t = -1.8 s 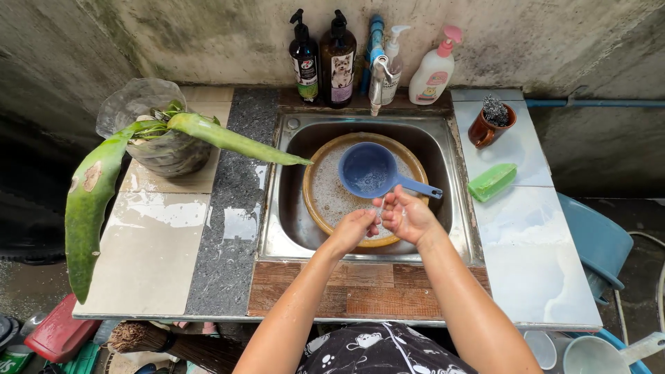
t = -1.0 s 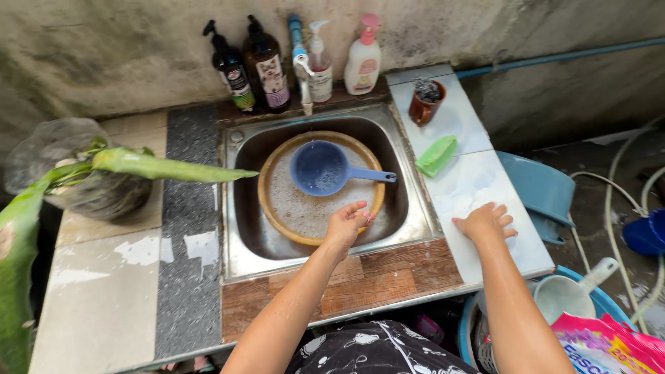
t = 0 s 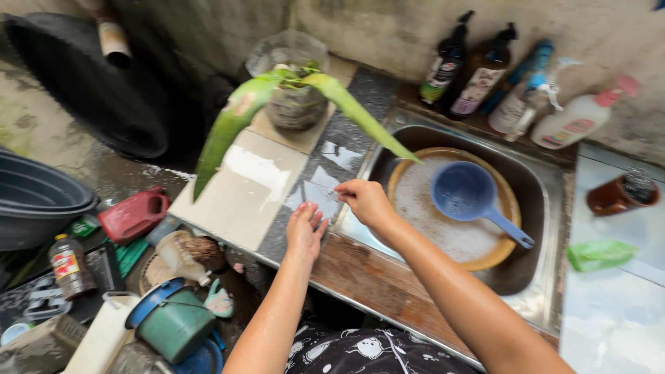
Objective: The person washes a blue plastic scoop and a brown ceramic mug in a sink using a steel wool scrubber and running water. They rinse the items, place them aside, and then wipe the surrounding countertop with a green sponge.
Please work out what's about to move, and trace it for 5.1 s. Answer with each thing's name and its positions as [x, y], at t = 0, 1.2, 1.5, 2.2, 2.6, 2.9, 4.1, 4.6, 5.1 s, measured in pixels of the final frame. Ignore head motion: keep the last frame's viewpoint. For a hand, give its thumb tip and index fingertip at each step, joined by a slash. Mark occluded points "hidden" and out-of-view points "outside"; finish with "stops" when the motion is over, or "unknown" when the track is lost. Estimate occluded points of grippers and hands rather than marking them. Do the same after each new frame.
left hand: [311, 207]/[307, 204] [301, 211]/[307, 183] [339, 256]/[355, 233] [473, 343]/[497, 325] outside/[567, 352] outside/[605, 371] [547, 314]/[558, 309] [540, 294]/[545, 289] [537, 303]/[542, 298]
right hand: [343, 196]/[340, 188] [304, 209]/[302, 204] [346, 257]/[344, 250] [487, 338]/[485, 327] outside/[562, 365] outside [594, 331]/[604, 340] outside outside

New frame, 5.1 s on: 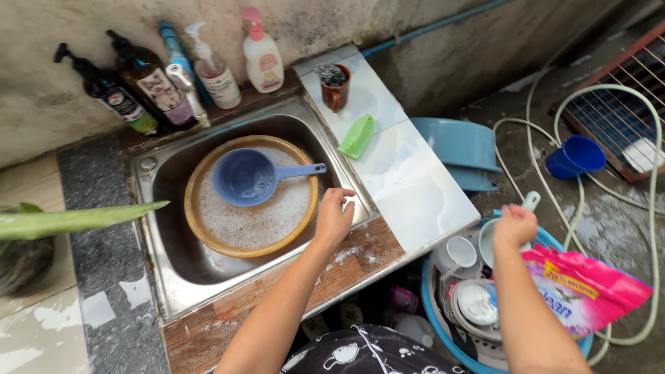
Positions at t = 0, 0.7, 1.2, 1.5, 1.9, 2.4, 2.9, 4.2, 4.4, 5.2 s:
green scrub brush: [356, 136] [278, 177] [346, 191] [411, 221] [349, 239] [269, 280] [110, 313] outside [198, 300] outside
left hand: [352, 204]/[353, 196] [234, 248]/[230, 240] [280, 234]/[278, 226] [309, 236]/[308, 229] [247, 267]/[247, 259] [134, 331]/[135, 321] outside/[73, 370] outside [109, 355]/[108, 346] outside/[149, 369]
right hand: [506, 210]/[512, 209] [301, 185]/[303, 177] [353, 191]/[366, 181] [402, 225]/[427, 221] [341, 247]/[365, 235] [272, 290]/[288, 275] [139, 325]/[154, 291] outside/[147, 355] [216, 302]/[235, 274] [177, 371]/[187, 334]

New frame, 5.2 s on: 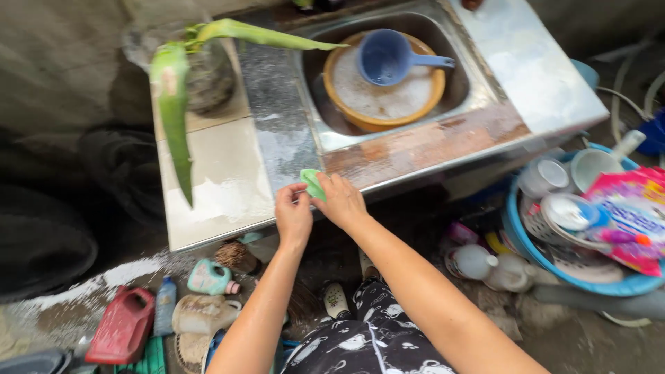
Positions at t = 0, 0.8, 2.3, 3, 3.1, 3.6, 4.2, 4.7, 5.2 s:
green scrub brush: [313, 184] [455, 120] [475, 66] [473, 48] [473, 48] [482, 70] [509, 43] [509, 18] [481, 55]
left hand: [302, 194]/[303, 188] [286, 184]/[285, 178] [403, 91]/[404, 88] [427, 72]/[426, 69] [427, 72]/[427, 69] [432, 71]/[432, 69] [437, 69]/[437, 66] [468, 26]/[455, 23] [461, 12]/[462, 26]
right hand: [323, 194]/[331, 170] [420, 132]/[427, 121] [478, 76]/[491, 61] [470, 60]/[479, 44] [470, 60]/[479, 44] [486, 73]/[495, 59] [501, 56]/[512, 43] [494, 36]/[506, 22] [481, 57]/[490, 41]

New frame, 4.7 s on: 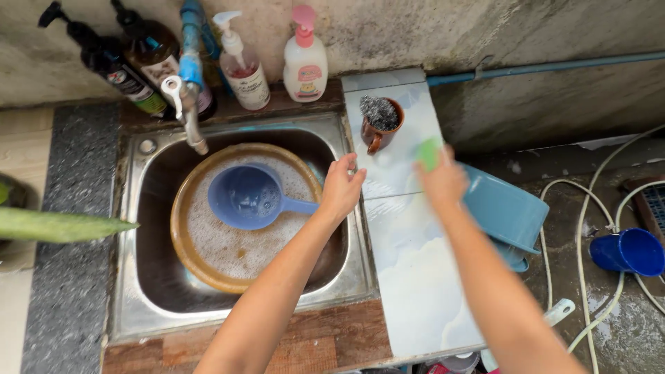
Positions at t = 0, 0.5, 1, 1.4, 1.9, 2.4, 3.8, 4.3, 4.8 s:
green scrub brush: [428, 156] [387, 193] [359, 171] [351, 111] [362, 90] [374, 82] [373, 218] [408, 214] [422, 245]
brown ceramic mug with steel wool: [380, 125] [378, 126] [297, 164] [297, 183] [305, 185] [313, 192] [372, 104] [378, 106] [379, 93]
left hand: [362, 170]/[353, 156] [364, 142]/[370, 154] [286, 194]/[298, 204] [286, 212]/[297, 221] [292, 217]/[303, 228] [299, 225]/[310, 235] [360, 120]/[366, 135] [361, 133]/[353, 139] [286, 245]/[283, 237]
right hand: [407, 175]/[426, 157] [385, 200]/[403, 176] [357, 178]/[369, 149] [356, 116]/[371, 96] [363, 107]/[374, 81] [374, 95]/[369, 70] [384, 229]/[374, 209] [414, 226]/[410, 209] [417, 257]/[430, 231]

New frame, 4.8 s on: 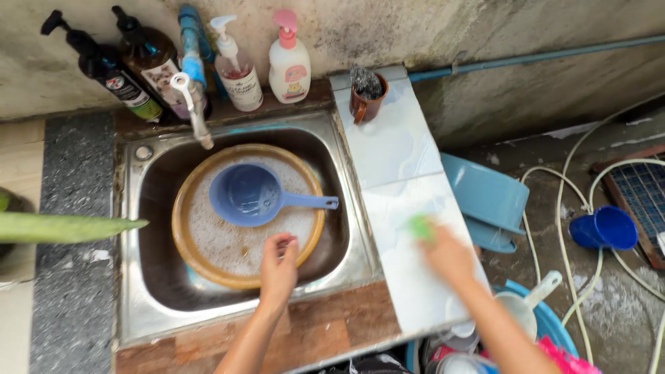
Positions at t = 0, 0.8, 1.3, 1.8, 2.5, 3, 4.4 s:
green scrub brush: [421, 229] [232, 322] [209, 372] outside outside [91, 366] [105, 361]
left hand: [295, 241]/[290, 234] [168, 353]/[165, 343] outside outside outside outside [249, 158]/[256, 155]
right hand: [418, 240]/[427, 214] [233, 349]/[253, 319] outside/[198, 369] outside outside outside/[69, 343] [260, 151]/[259, 152]

